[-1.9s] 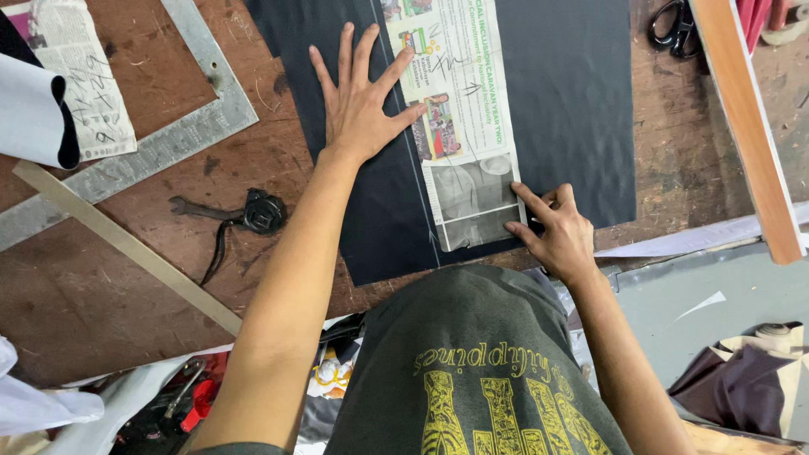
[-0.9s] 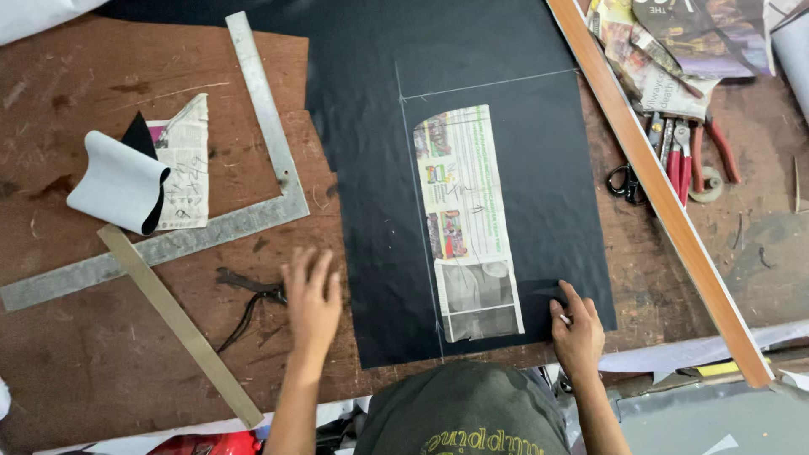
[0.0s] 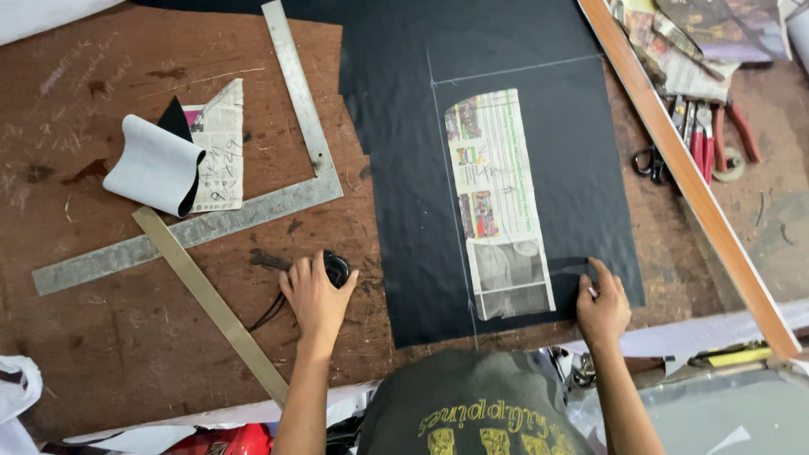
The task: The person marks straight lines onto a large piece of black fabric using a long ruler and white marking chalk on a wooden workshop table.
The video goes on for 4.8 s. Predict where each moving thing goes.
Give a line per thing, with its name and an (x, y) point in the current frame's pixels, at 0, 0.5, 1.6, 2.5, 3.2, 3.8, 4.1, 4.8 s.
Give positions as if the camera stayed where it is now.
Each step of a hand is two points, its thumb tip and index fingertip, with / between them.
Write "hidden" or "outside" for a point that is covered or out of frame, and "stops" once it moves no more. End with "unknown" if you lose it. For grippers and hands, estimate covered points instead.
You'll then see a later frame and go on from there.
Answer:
newspaper pattern strip: (498, 205) (498, 205) (518, 222) (683, 86) stops
black retractable tape measure: (332, 268) (395, 272) (517, 391) (574, 286) (502, 141) (486, 130) stops
white marking chalk stick: (592, 292) (596, 269) hidden (567, 259) (497, 75) (540, 76) (521, 104) (509, 115)
left hand: (358, 270)/(321, 247) (413, 288)/(404, 255) (532, 391)/(499, 374) (581, 290)/(535, 274) (532, 204)/(504, 183) (521, 202)/(493, 182) stops
right hand: (584, 275)/(593, 256) (583, 259)/(590, 244) (545, 213)/(537, 201) (565, 291)/(553, 286) (482, 91)/(478, 89) (529, 89)/(522, 82) (523, 105)/(505, 105) (512, 114)/(507, 111)

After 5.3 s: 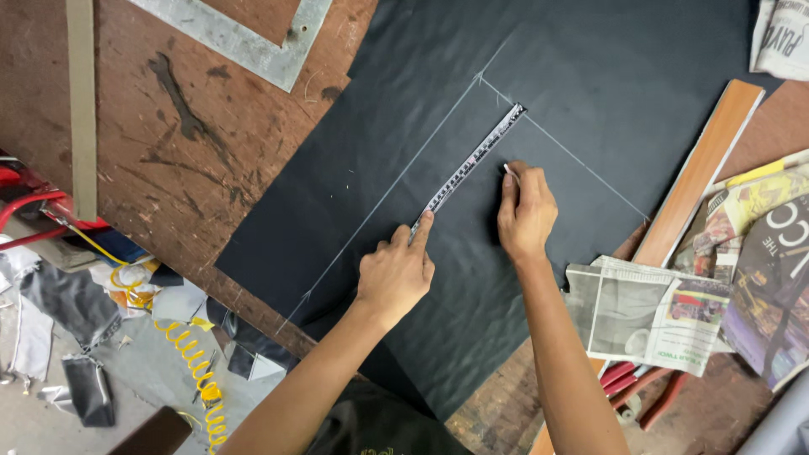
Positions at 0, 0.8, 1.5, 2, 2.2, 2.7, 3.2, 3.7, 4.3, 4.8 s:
white marking chalk stick: (511, 172) (498, 171) (493, 159) (492, 160) (492, 159) (493, 162) (503, 168) stops
right hand: (512, 177)/(512, 170) (503, 177)/(503, 168) (494, 163)/(495, 155) (495, 161)/(497, 154) (496, 161)/(498, 156) (496, 163)/(498, 158) (495, 163)/(500, 158) stops

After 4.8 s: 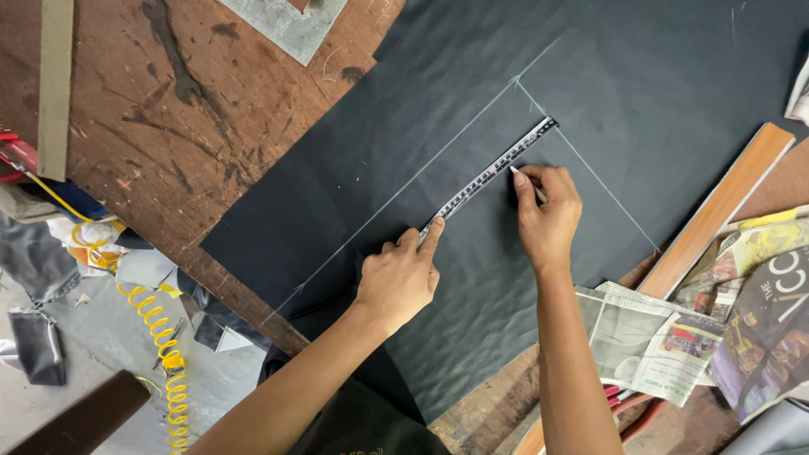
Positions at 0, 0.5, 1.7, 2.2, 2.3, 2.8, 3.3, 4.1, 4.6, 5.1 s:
black retractable tape measure: (482, 178) (482, 178) (484, 177) (515, 138) (513, 140) (518, 136) (515, 141) (436, 198) (348, 324) (351, 331)
white marking chalk stick: (523, 181) (522, 183) (527, 179) (541, 160) (561, 154) (608, 83) (599, 94) (489, 212) (424, 283) (417, 308)
left hand: (430, 266)/(433, 220) (431, 265)/(435, 219) (434, 263)/(436, 217) (462, 228)/(465, 183) (464, 226)/(466, 180) (467, 225)/(468, 182) (462, 229)/(465, 187) (373, 316)/(381, 265) (286, 399)/(301, 360) (309, 384)/(321, 350)
right hand: (518, 175)/(523, 173) (519, 179)/(523, 178) (528, 175)/(529, 176) (546, 165)/(545, 164) (560, 163)/(563, 148) (572, 89)/(595, 67) (577, 91)/(587, 74) (561, 235)/(553, 225) (405, 290)/(412, 269) (400, 301)/(403, 288)

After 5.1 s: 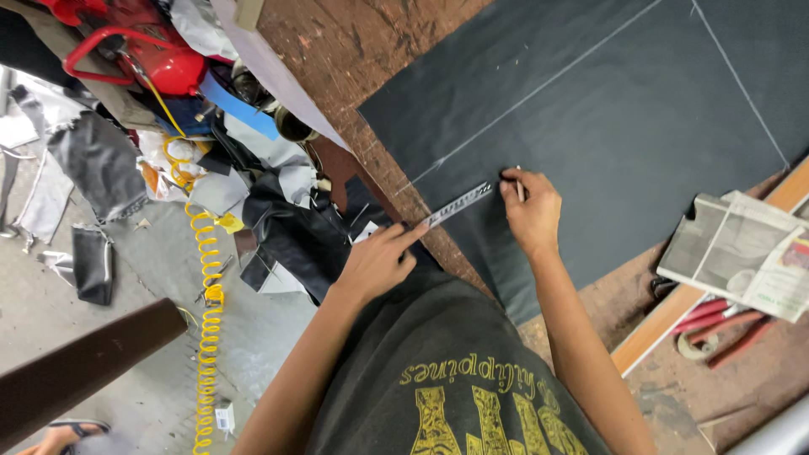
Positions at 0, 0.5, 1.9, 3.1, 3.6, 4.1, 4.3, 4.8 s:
white marking chalk stick: (520, 186) (513, 179) (472, 168) (476, 174) (489, 174) stops
right hand: (504, 180)/(507, 168) (496, 177)/(500, 169) (467, 186)/(472, 185) (470, 197)/(468, 186) (476, 184)/(475, 176) (472, 187)/(470, 182) (472, 184)/(471, 178) (472, 181)/(469, 172)

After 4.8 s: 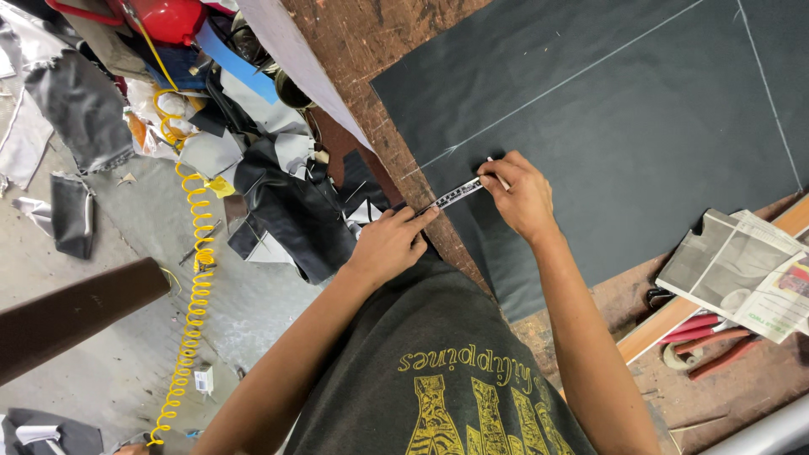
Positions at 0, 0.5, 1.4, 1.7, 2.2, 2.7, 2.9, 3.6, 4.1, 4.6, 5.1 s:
black retractable tape measure: (455, 193) (456, 189) (458, 190) (467, 180) (505, 164) (504, 161) (501, 159) (446, 234) (454, 240) (543, 156) (564, 140)
white marking chalk stick: (498, 173) (505, 186) (494, 185) (556, 185) (572, 167) (559, 142) (556, 147) (634, 110) (489, 223) (719, 52) (765, 48)
left hand: (419, 239)/(435, 209) (418, 237)/(436, 205) (419, 238)/(436, 207) (432, 234)/(445, 195) (464, 212)/(475, 178) (468, 216)/(476, 179) (468, 214)/(475, 176) (455, 233)/(468, 190) (475, 245)/(476, 174) (440, 243)/(434, 219) (421, 223)/(421, 212)
right hand: (484, 176)/(482, 167) (504, 185)/(505, 177) (502, 184)/(502, 178) (559, 193)/(555, 171) (574, 184)/(563, 165) (540, 145)/(544, 134) (537, 146)/(545, 135) (637, 118)/(616, 119) (465, 227)/(469, 228) (708, 37)/(711, 32) (747, 41)/(750, 33)

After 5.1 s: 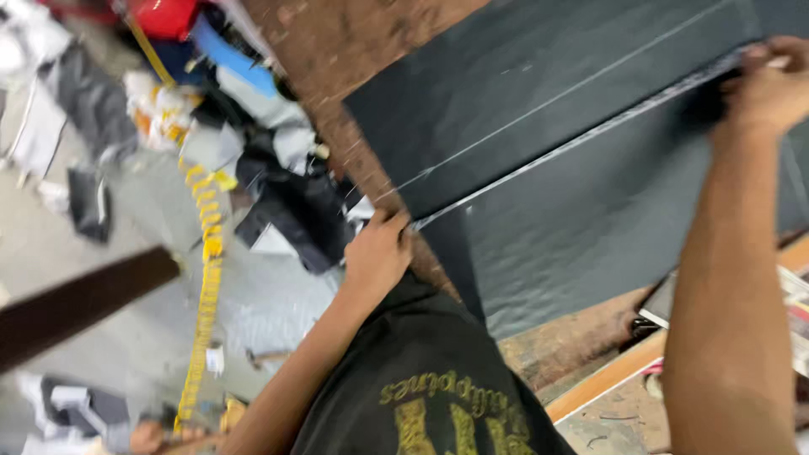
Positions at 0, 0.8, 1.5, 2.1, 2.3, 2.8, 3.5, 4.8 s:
black retractable tape measure: (556, 152) (572, 143) (575, 142) (574, 140) (577, 139) (575, 141) (573, 143) (568, 141)
white marking chalk stick: (777, 62) (619, 148) (489, 219) (484, 205) stops
right hand: (759, 54)/(762, 45) (775, 76)/(758, 82) (489, 230)/(490, 208) (489, 212)/(487, 202) stops

